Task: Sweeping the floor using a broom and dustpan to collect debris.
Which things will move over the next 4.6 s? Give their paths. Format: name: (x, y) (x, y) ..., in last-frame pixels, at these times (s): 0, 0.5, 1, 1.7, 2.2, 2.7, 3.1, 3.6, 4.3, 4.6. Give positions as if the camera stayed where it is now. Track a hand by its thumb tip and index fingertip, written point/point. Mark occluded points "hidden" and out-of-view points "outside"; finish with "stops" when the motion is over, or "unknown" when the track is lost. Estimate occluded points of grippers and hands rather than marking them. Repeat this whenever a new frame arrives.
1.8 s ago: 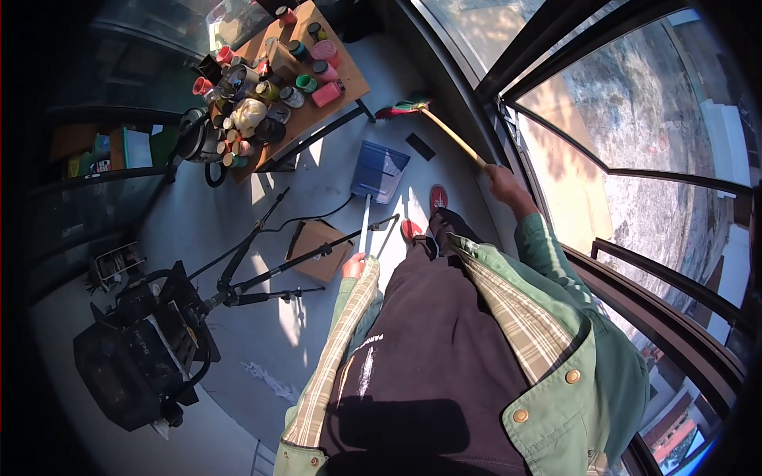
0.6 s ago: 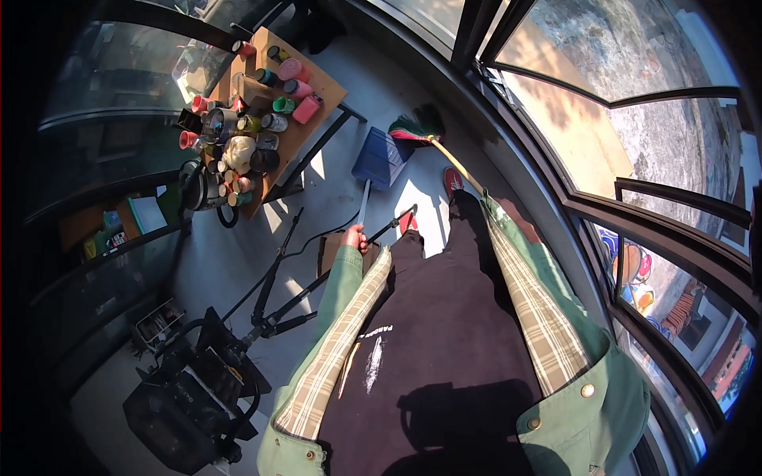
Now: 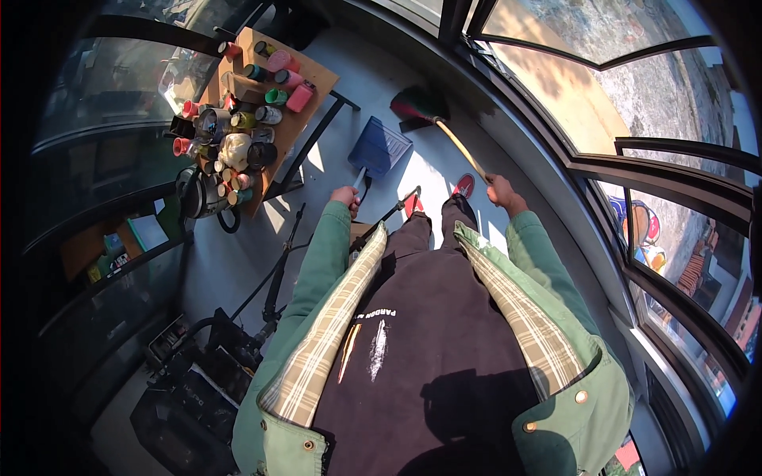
red and green broom with wooden handle: (449, 132) (451, 134) (445, 140) (450, 120) (432, 177) (460, 153) (436, 159) (442, 175) (541, 258) (474, 202)
blue long-handled dustpan: (380, 150) (399, 157) (400, 165) (395, 168) (392, 174) (397, 169) (391, 168) (393, 175) (399, 140) (385, 140)
flat dark rectangular scrap: (414, 124) (412, 124) (405, 142) (395, 167) (395, 168) (395, 168) hidden hidden (393, 143) (378, 143)
left hand: (354, 190)/(355, 196) (373, 185)/(372, 188) (380, 187)/(380, 188) (364, 192)/(363, 193) (367, 196)/(368, 199) (367, 196)/(364, 200) (363, 196)/(360, 200) (364, 199)/(359, 201) (333, 156)/(335, 155) (327, 143)/(330, 142)
right hand: (491, 189)/(486, 180) (487, 192)/(482, 182) (484, 191)/(481, 188) (501, 179)/(497, 167) (499, 238)/(494, 235) (505, 203)/(498, 195) (512, 227)/(508, 214) (500, 238)/(498, 225) (546, 322)/(545, 316) (506, 264)/(504, 255)

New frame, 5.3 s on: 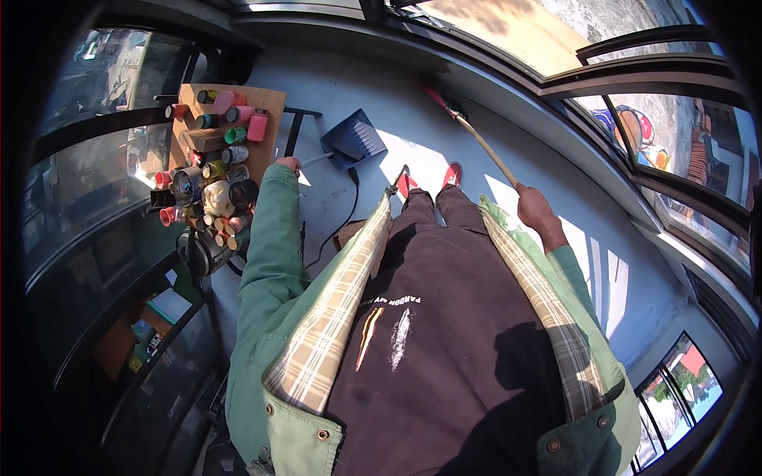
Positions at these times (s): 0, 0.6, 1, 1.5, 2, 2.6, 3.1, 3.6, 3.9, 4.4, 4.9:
red and green broom with wooden handle: (472, 131) (379, 111) (354, 72) (366, 114) (320, 45) (343, 68) (280, 48) (300, 54) (272, 52) (306, 57) (276, 53)
blue long-handled dustpan: (352, 140) (340, 140) (325, 148) (322, 147) (350, 119) (348, 119) (338, 114) (333, 117) (335, 117) (333, 121) (335, 110)
flat dark rectangular scrap: (346, 148) hidden hidden hidden (355, 121) (352, 122) (342, 117) (335, 122) (337, 121) (336, 126) (337, 113)
left hand: (294, 168)/(296, 169) (296, 182)/(295, 184) (281, 196)/(277, 202) (289, 177)/(285, 180) (332, 191)/(332, 200) (342, 196)/(346, 203) (350, 174)/(350, 174) (370, 170)/(367, 173) (374, 166)/(370, 169) (371, 171)/(367, 172) (368, 157)/(368, 157)
right hand: (521, 198)/(515, 189) (470, 158)/(460, 145) (418, 95)/(414, 91) (475, 124)/(462, 120) (406, 60)/(398, 54) (395, 76)/(391, 79) (342, 55)/(338, 49) (361, 52)/(354, 51) (337, 48)/(328, 45) (359, 50)/(356, 51) (342, 40)/(337, 42)

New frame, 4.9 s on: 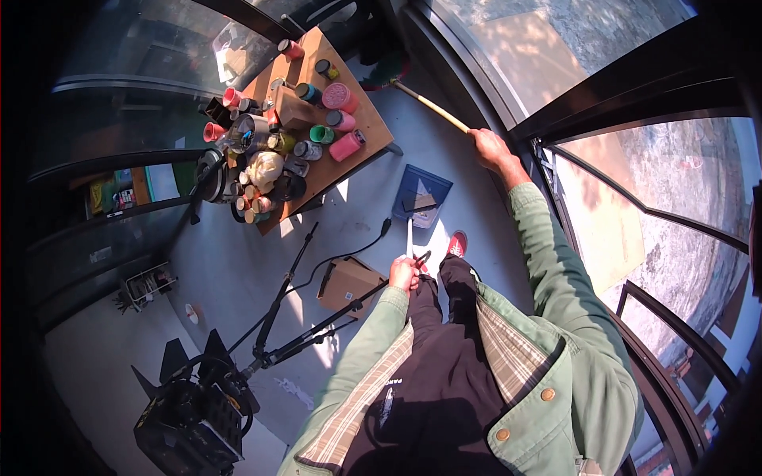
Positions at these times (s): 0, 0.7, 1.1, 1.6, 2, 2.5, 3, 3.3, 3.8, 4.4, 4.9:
red and green broom with wooden handle: (417, 96) (435, 133) (434, 147) (442, 150) (432, 150) (451, 160) (439, 228) (420, 238) (398, 204) (346, 234) (390, 206)
blue long-handled dustpan: (420, 198) (425, 204) (426, 209) (424, 214) (425, 218) (420, 220) (414, 236) (414, 233) (389, 244) (389, 241) (392, 238)
flat dark rectangular scrap: (419, 202) (422, 212) (420, 221) (417, 230) (419, 234) (410, 240) (398, 250) (390, 256) (379, 265) (377, 259) (376, 251)
left hand: (413, 261)/(413, 261) (424, 250)/(422, 257) (420, 250)/(417, 265) (423, 253)/(418, 264) (422, 252)/(417, 266) (427, 252)/(424, 262) (426, 241)/(425, 247) (419, 255)/(420, 259) (401, 269)/(401, 274) (409, 267)/(412, 274) (412, 267)/(417, 277)
right hand: (477, 142)/(471, 135) (499, 189)/(491, 179) (484, 169)/(481, 168) (516, 197)/(510, 189) (492, 172)/(488, 170) (532, 203)/(524, 196) (517, 251)/(507, 243) (515, 282)/(507, 274) (458, 227)/(454, 222) (429, 233)/(424, 230) (442, 180)/(443, 182)

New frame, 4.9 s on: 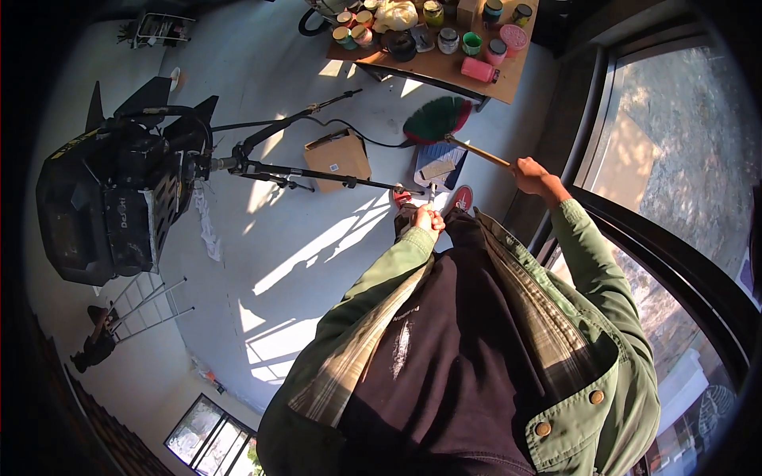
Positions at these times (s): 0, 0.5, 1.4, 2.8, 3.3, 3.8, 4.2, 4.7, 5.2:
red and green broom with wooden handle: (462, 145) (471, 127) (494, 155) (475, 191) (453, 260) (388, 323) (367, 272) (382, 241) (371, 267)
blue long-handled dustpan: (438, 167) (441, 169) (446, 170) (433, 195) (395, 278) (360, 309) (326, 310) (326, 302) (330, 302)
left hand: (429, 202)/(427, 213) (436, 213)/(433, 221) (435, 213)/(437, 219) (429, 227)/(428, 230) (381, 311)/(375, 319) (350, 354)/(350, 353) (326, 351)/(330, 355) (320, 353)/(323, 347) (319, 342)/(321, 352)
right hand: (518, 171)/(515, 172) (542, 186)/(535, 179) (537, 213)/(532, 207) (572, 251)/(568, 244) (523, 308)/(520, 301) (460, 348)/(460, 342) (419, 300)/(416, 293) (412, 278)/(412, 271) (421, 313)/(418, 306)

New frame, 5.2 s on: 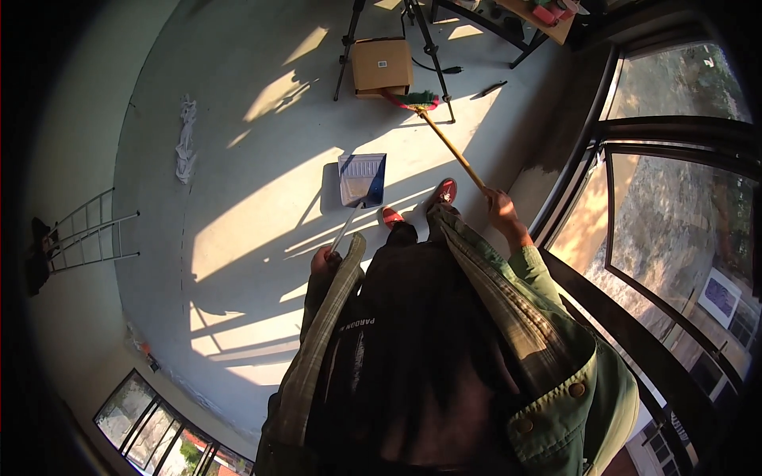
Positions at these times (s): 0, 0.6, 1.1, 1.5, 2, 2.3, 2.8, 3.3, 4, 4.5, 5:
red and green broom with wooden handle: (437, 131) (433, 169) (532, 114) (523, 97) (523, 131) (529, 121) (482, 165) (464, 191) (482, 124) (383, 154) (411, 147)
blue long-handled dustpan: (362, 180) (356, 185) (366, 175) (376, 163) (386, 164) (387, 163) (349, 158) (303, 154) (279, 121) (269, 100) (270, 98)
flat dark rectangular scrap: (488, 90) (488, 90) (493, 91) (496, 92) (379, 145) stops
left hand: (327, 243)/(329, 256) (326, 243)/(327, 258) (329, 237)/(326, 249) (333, 237)/(332, 253) (343, 228)/(339, 242) (330, 218)/(328, 230) (297, 197)/(289, 207) (242, 181)/(234, 190) (214, 147)/(206, 154) (208, 121)/(201, 127) (213, 102)/(207, 106)
right hand: (488, 194)/(483, 188) (494, 210)/(490, 203) (577, 167)/(575, 163) (548, 130)/(547, 129) (562, 186)/(561, 181) (553, 166)/(550, 163) (509, 227)/(509, 218) (475, 236)/(475, 234) (489, 166)/(488, 168) (388, 211)/(392, 206) (396, 202)/(403, 197)

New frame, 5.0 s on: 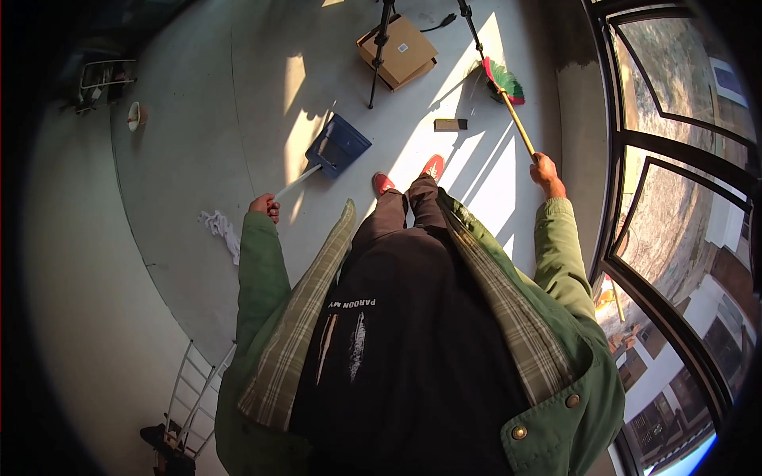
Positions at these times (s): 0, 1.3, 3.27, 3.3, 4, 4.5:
red and green broom with wooden handle: (512, 111) (390, 164) (307, 144) (305, 137) (317, 227) (308, 161)
blue long-handled dustpan: (337, 146) (335, 155) (303, 196) (302, 199) (312, 229) (317, 230)
flat dark rectangular scrap: (450, 124) hidden hidden hidden hidden (334, 223)
left hand: (272, 194)/(270, 202) (272, 178)/(272, 182) (279, 265)/(280, 273) (282, 270)/(283, 279) (313, 293)/(315, 300) (317, 308)/(319, 318)
right hand: (535, 164)/(533, 157) (459, 214)/(455, 204) (399, 149)/(385, 145) (389, 136)/(379, 134) (385, 184)/(380, 188) (393, 136)/(382, 132)

